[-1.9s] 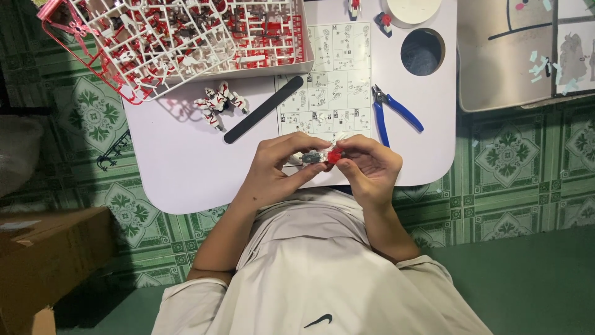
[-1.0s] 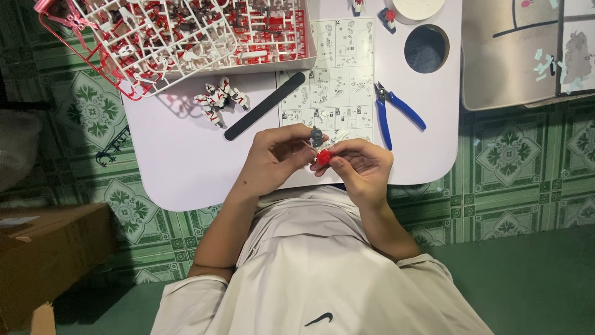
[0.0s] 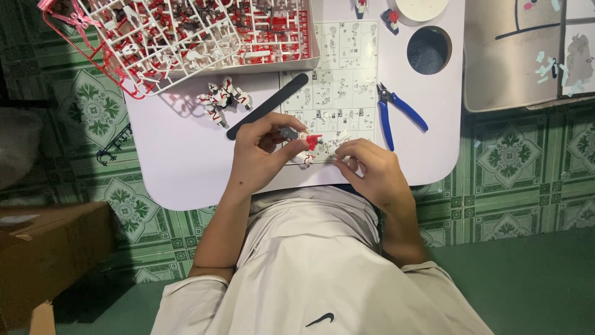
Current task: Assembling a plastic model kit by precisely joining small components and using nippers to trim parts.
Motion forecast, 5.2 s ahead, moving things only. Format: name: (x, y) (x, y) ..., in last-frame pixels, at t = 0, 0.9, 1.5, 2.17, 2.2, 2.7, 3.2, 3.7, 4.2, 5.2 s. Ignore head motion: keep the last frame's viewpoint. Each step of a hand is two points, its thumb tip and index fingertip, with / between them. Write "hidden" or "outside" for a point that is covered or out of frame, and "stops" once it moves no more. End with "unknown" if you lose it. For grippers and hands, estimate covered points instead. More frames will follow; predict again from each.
red, white and grey model limb assembly: (301, 139) (303, 154) (303, 156) (309, 156) (309, 156) (314, 156) (316, 159) (320, 158) (317, 157) (302, 154)
small white armor piece: hidden (343, 168) (332, 173) (324, 170) (323, 170) (322, 170) (321, 171) (321, 168) (320, 168) (333, 162)
left hand: (308, 143)/(303, 130) (310, 162)/(307, 143) (306, 168)/(306, 144) (313, 163)/(305, 139) (313, 163)/(306, 138) (319, 176)/(315, 126) (314, 173)/(315, 133) (316, 170)/(321, 145) (318, 170)/(321, 147) (310, 160)/(305, 151)
right hand: (339, 161)/(337, 159) (327, 179)/(340, 164) (329, 174)/(339, 172) (324, 170)/(326, 168) (323, 169)/(325, 167) (325, 168)/(325, 161) (323, 167)/(330, 164) (318, 163)/(328, 162) (318, 161)/(326, 164) (337, 160)/(337, 158)

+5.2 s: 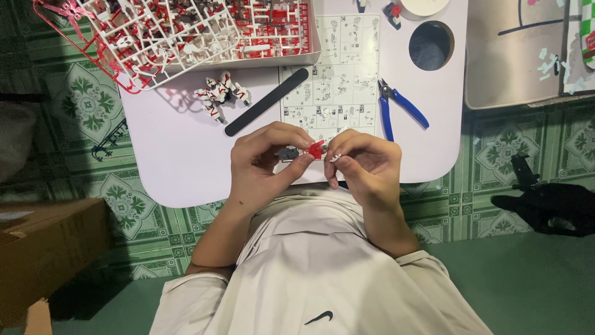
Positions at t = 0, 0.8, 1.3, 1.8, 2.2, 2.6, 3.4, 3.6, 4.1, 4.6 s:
red, white and grey model limb assembly: (303, 152) (312, 158) (312, 161) (313, 161) (319, 159) (324, 157) (324, 157) (324, 160) (321, 186) (319, 190)
small white armor piece: (335, 159) (330, 155) (333, 159) (330, 158) (331, 158) (333, 161) (330, 161) (329, 165) (324, 195) (321, 200)
left hand: (312, 158)/(306, 148) (319, 161)/(318, 152) (320, 163)/(319, 150) (317, 167)/(318, 154) (319, 165)/(320, 155) (320, 166)/(323, 159) (319, 166)/(323, 162) (317, 168)/(320, 167) (322, 189)/(311, 191) (320, 203)/(303, 194)
right hand: (339, 157)/(338, 156) (334, 155)/(336, 153) (338, 157)/(337, 157) (336, 156)/(335, 156) (335, 156)/(335, 157) (337, 158)/(335, 160) (334, 156)/(332, 160) (331, 160)/(333, 161) (327, 176)/(333, 189) (325, 186)/(329, 196)

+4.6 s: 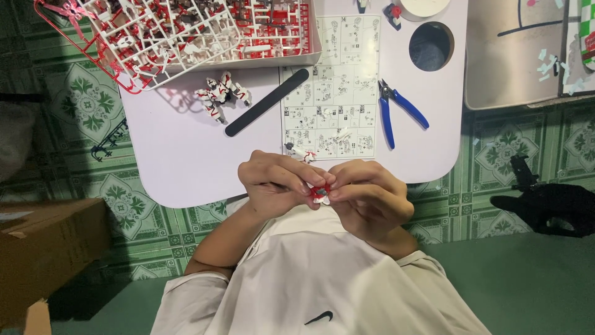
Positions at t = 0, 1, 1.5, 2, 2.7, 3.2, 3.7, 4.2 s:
red, white and grey model limb assembly: (319, 191) (318, 189) (326, 157) (334, 129) hidden hidden hidden hidden
small white armor piece: (322, 200) (321, 197) (356, 148) (367, 119) (370, 108) (377, 121) (381, 109) (387, 118)
blue-handled nippers: (394, 104) (394, 104) (394, 104) (394, 104) (394, 104) (387, 100) (423, 133) (408, 137)
left hand: (320, 204)/(303, 195) (321, 201)/(306, 192) (327, 127)/(333, 126) (363, 126)/(369, 107) (367, 106)/(373, 95) (374, 124)/(379, 108) (378, 111)/(387, 94) (381, 124)/(389, 105)
right hand: (325, 186)/(329, 196) (326, 179)/(328, 193) (356, 150)/(365, 151) (367, 116)/(370, 116) (379, 109)/(403, 90) (371, 124)/(395, 94) (404, 140)/(414, 106) (386, 137)/(403, 105)

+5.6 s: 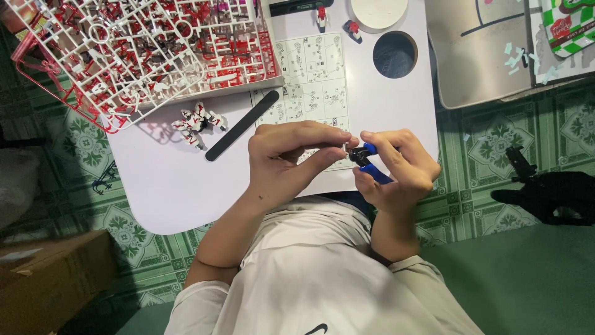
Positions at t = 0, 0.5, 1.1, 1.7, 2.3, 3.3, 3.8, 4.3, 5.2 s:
red, white and grey model limb assembly: hidden hidden hidden hidden hidden hidden (297, 145) (293, 153) (300, 175)
small white armor piece: (346, 149) (345, 148) (349, 149) (345, 149) (303, 132) (317, 149) (325, 145) (313, 151) (311, 183)
blue-handled nippers: (368, 160) (367, 160) (367, 161) (366, 162) (384, 121) (376, 122) stops
left hand: (344, 153)/(347, 136) (345, 154)/(346, 136) (346, 155)/(346, 139) (342, 155)/(342, 139) (310, 139)/(304, 121) (312, 152)/(315, 145) (304, 151)/(302, 141) (306, 159)/(297, 138) (312, 178)/(305, 164)
right hand: (349, 160)/(360, 130) (348, 161)/(359, 131) (351, 165)/(357, 135) (350, 164)/(354, 140) (378, 131)/(391, 105) (322, 150)/(320, 150) (328, 142)/(328, 144) (317, 152)/(317, 153) (313, 180)/(317, 182)

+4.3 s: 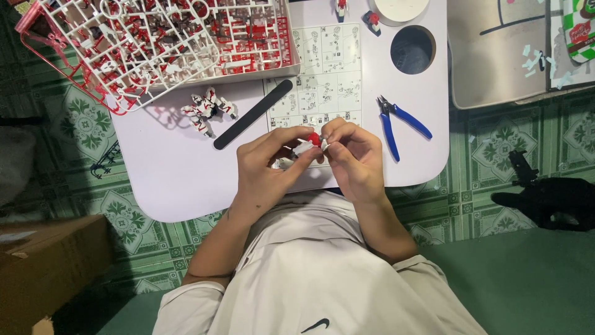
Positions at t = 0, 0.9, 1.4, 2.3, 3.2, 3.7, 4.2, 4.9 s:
red, white and grey model limb assembly: (307, 144) (314, 168) (318, 181) (319, 191) (272, 125) (283, 110) (287, 112) (289, 111)
small white armor piece: (324, 144) (322, 177) (318, 188) (319, 200) (266, 127) (278, 107) (283, 107) (283, 104)
small white armor piece: hidden (317, 120) (317, 120) (317, 120) (317, 120) (317, 120) (321, 114) (326, 106)
left hand: (318, 152)/(311, 129) (325, 171)/(320, 156) (323, 186)/(319, 172) (318, 198)/(318, 185) (302, 158)/(305, 148) (273, 116)/(280, 100) (286, 120)/(286, 101) (286, 119)/(289, 100)
right hand: (329, 145)/(328, 146) (324, 173)/(329, 175) (323, 180)/(325, 188) (323, 193)/(329, 196) (316, 152)/(320, 155) (324, 117)/(323, 111) (318, 118)/(314, 115) (333, 103)/(324, 99)

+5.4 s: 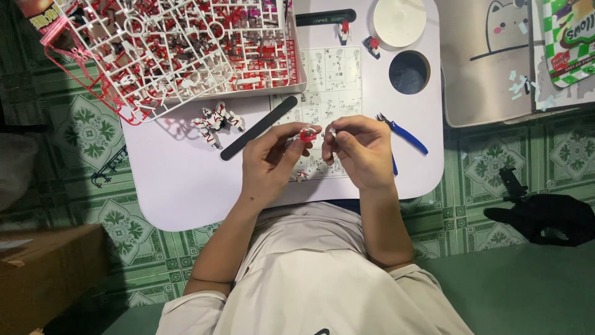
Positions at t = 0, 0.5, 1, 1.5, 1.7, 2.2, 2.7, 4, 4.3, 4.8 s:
red, white and grey model limb assembly: (306, 136) (306, 144) (301, 160) (304, 163) (303, 162) (304, 164) (306, 163) (304, 161) (300, 163) (308, 188)
small white armor piece: (333, 132) (330, 143) (324, 157) (320, 159) (319, 159) (322, 158) (319, 155) (318, 157) (316, 163) (315, 180)
left hand: (302, 144)/(307, 129) (302, 154)/(303, 134) (311, 159)/(309, 144) (313, 161)/(313, 145) (313, 162)/(313, 144) (316, 163)/(314, 144) (310, 159)/(313, 143) (315, 162)/(315, 144) (315, 167)/(310, 150) (310, 195)/(309, 178)
right hand: (339, 135)/(335, 124) (334, 144)/(335, 141) (328, 156)/(329, 153) (322, 160)/(327, 158) (321, 158)/(326, 157) (321, 156)/(325, 154) (320, 154)/(323, 152) (316, 152)/(322, 150) (315, 158)/(323, 160) (313, 187)/(318, 191)

